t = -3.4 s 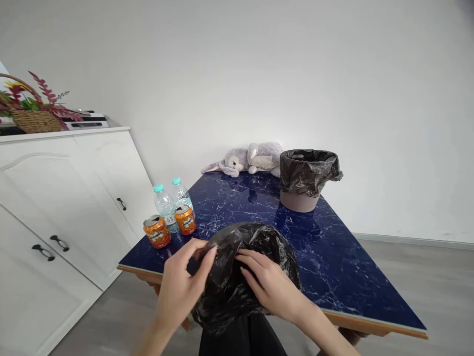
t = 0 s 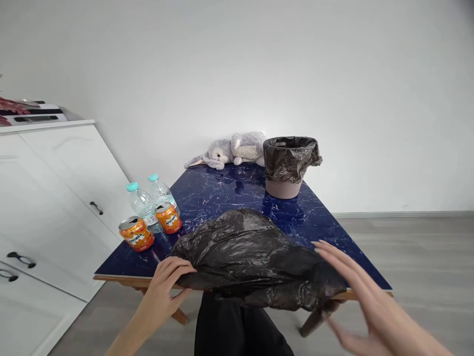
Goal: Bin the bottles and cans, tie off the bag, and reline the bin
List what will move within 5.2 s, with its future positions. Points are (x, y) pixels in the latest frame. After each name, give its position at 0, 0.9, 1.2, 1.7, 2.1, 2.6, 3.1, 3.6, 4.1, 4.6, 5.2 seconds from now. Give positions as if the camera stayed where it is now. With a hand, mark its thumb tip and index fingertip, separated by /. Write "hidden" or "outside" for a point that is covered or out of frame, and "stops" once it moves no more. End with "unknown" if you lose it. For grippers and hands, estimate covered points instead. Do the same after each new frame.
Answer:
loose black trash bag: (252, 262) (276, 246) (298, 244) (265, 250) (274, 247) (262, 254) (273, 252) (281, 251) (275, 243) (270, 254) (265, 256)
left hand: (190, 280)/(194, 273) (213, 252)/(211, 240) (234, 259)/(244, 239) (209, 266)/(217, 245) (206, 268)/(214, 247) (200, 285)/(210, 264) (217, 290)/(225, 276) (263, 273)/(271, 248) (258, 273)/(263, 246) (250, 287)/(251, 267) (254, 250)/(267, 231)
right hand: (325, 302)/(309, 261) (327, 210)/(330, 194) (255, 262)/(247, 235) (266, 249)/(267, 232) (233, 259)/(233, 239) (286, 249)/(288, 228) (241, 274)/(228, 251) (309, 233)/(314, 215) (273, 265)/(274, 238) (288, 286)/(267, 274) (274, 258)/(262, 233)

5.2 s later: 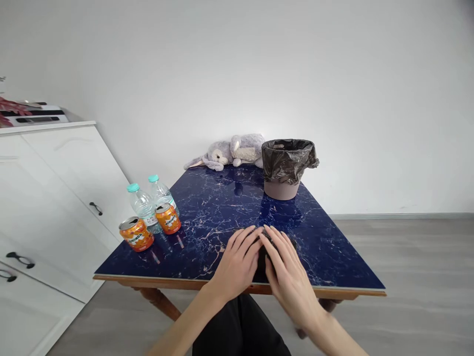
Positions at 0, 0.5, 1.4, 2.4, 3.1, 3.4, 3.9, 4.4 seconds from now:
loose black trash bag: (262, 257) (269, 249) (265, 234) (301, 223) stops
left hand: (253, 252)/(265, 233) (282, 277)/(288, 252) (218, 245)/(222, 231) (221, 248)/(225, 237) (220, 243)/(222, 228) unknown
right hand: (272, 259)/(260, 235) (270, 218)/(263, 208) (263, 236)/(261, 224) (272, 244)/(267, 227) (248, 253)/(241, 241) stops

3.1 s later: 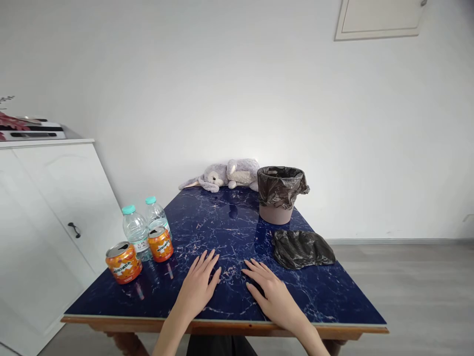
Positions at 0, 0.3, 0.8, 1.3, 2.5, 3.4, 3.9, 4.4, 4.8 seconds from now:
mauve plastic bin: (278, 201) (278, 201) (278, 201) (278, 201) (278, 201) (278, 201) (278, 201) (271, 203) (242, 228)
black bin liner bag: (281, 186) (281, 186) (281, 186) (281, 186) (281, 186) (281, 186) (281, 186) (272, 187) (242, 210)
right hand: (249, 284)/(240, 270) (248, 285)/(240, 272) (248, 284)/(240, 273) (248, 285)/(240, 273) (248, 285)/(240, 272) (248, 284)/(240, 273) (267, 209)/(263, 204) (270, 192)/(266, 191) (254, 215)/(249, 217)

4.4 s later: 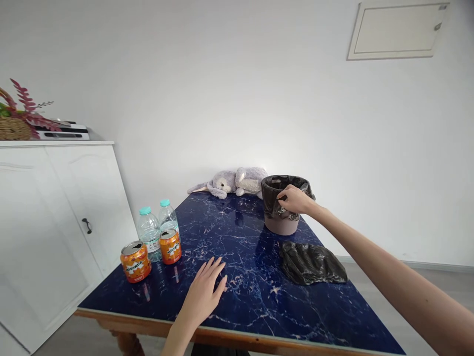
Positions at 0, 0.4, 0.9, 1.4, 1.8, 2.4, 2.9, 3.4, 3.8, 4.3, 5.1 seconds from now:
mauve plastic bin: (282, 212) (254, 235) (260, 252) stops
black bin liner bag: (284, 196) (255, 217) (264, 236) stops
clear bottle with teal cap: (168, 221) (168, 221) (168, 221) (170, 221) (171, 221) (262, 202) hidden hidden hidden hidden hidden
clear bottle with teal cap: (150, 232) (150, 232) (150, 232) (150, 232) (150, 232) (150, 232) (150, 232) (154, 234) (268, 176) (279, 223) (279, 223)
orange soda can: (171, 247) (171, 247) (171, 247) (171, 247) (171, 247) (171, 247) (171, 247) (171, 247) (171, 247) (171, 247) (184, 245)
left hand: (226, 279)/(228, 263) (226, 279)/(227, 265) (223, 278)/(228, 266) (188, 209)/(191, 203) (179, 199)/(177, 196) (271, 186)/(272, 170) (194, 200)/(191, 188) (158, 209)/(161, 203) (245, 173)/(254, 158) (235, 192)/(239, 188) (193, 234)/(187, 229)
right hand: (281, 201)/(277, 200) (267, 223)/(261, 224) (306, 259)/(294, 259) (291, 283)/(286, 282) (290, 283)/(284, 282) stops

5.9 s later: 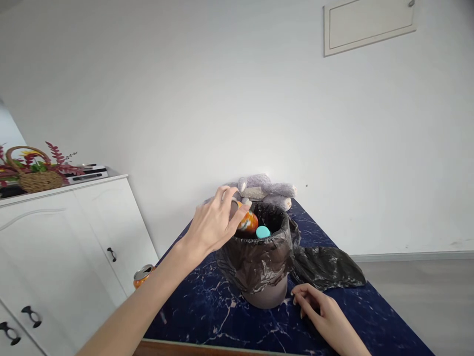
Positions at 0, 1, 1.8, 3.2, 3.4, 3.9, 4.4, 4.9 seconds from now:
black bin liner bag: (257, 249) (257, 249) (257, 249) (256, 207) (260, 208) (282, 244) (258, 211) (248, 220)
orange soda can: (246, 220) (247, 233) (247, 233) hidden hidden hidden hidden hidden
orange soda can: (144, 278) (154, 286) (250, 205) hidden hidden hidden hidden hidden
left hand: (245, 204)/(237, 193) (162, 273)/(157, 269) (250, 204)/(247, 190) (211, 197)/(202, 187) (198, 204)/(187, 197) (213, 273)/(209, 257) (227, 205)/(233, 202) (222, 197)/(226, 197)
right hand: (295, 293)/(293, 297) (295, 293)/(293, 297) (295, 293)/(293, 297) (312, 180)/(320, 179) (354, 185)/(364, 186) (318, 285)/(312, 274) (293, 182)/(286, 184) (277, 184)/(277, 176)

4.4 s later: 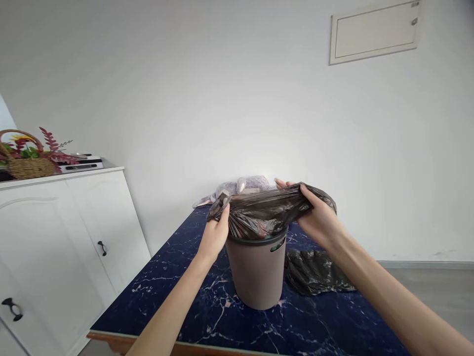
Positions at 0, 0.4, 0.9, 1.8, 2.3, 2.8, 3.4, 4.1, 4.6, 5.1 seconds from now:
black bin liner bag: (263, 211) (254, 219) (252, 224) (247, 223) (249, 215) (259, 218) (260, 220) (254, 222) (257, 229) (248, 223)
left hand: (231, 204)/(236, 201) (226, 195)/(230, 195) (252, 200)/(246, 191) (240, 201)/(243, 213) (256, 222)/(221, 198) (252, 218)/(244, 217) (250, 213)/(254, 218) (252, 196)/(253, 201) (235, 206)/(233, 212) (206, 225)/(213, 230)
right hand: (298, 185)/(290, 186) (283, 185)/(282, 178) (241, 218)/(243, 215) (220, 236)/(226, 223) (238, 190)/(232, 204) (243, 191)/(247, 210) (278, 202)/(262, 197) (273, 213)/(253, 202) (288, 231)/(284, 223) (255, 227)/(255, 227)

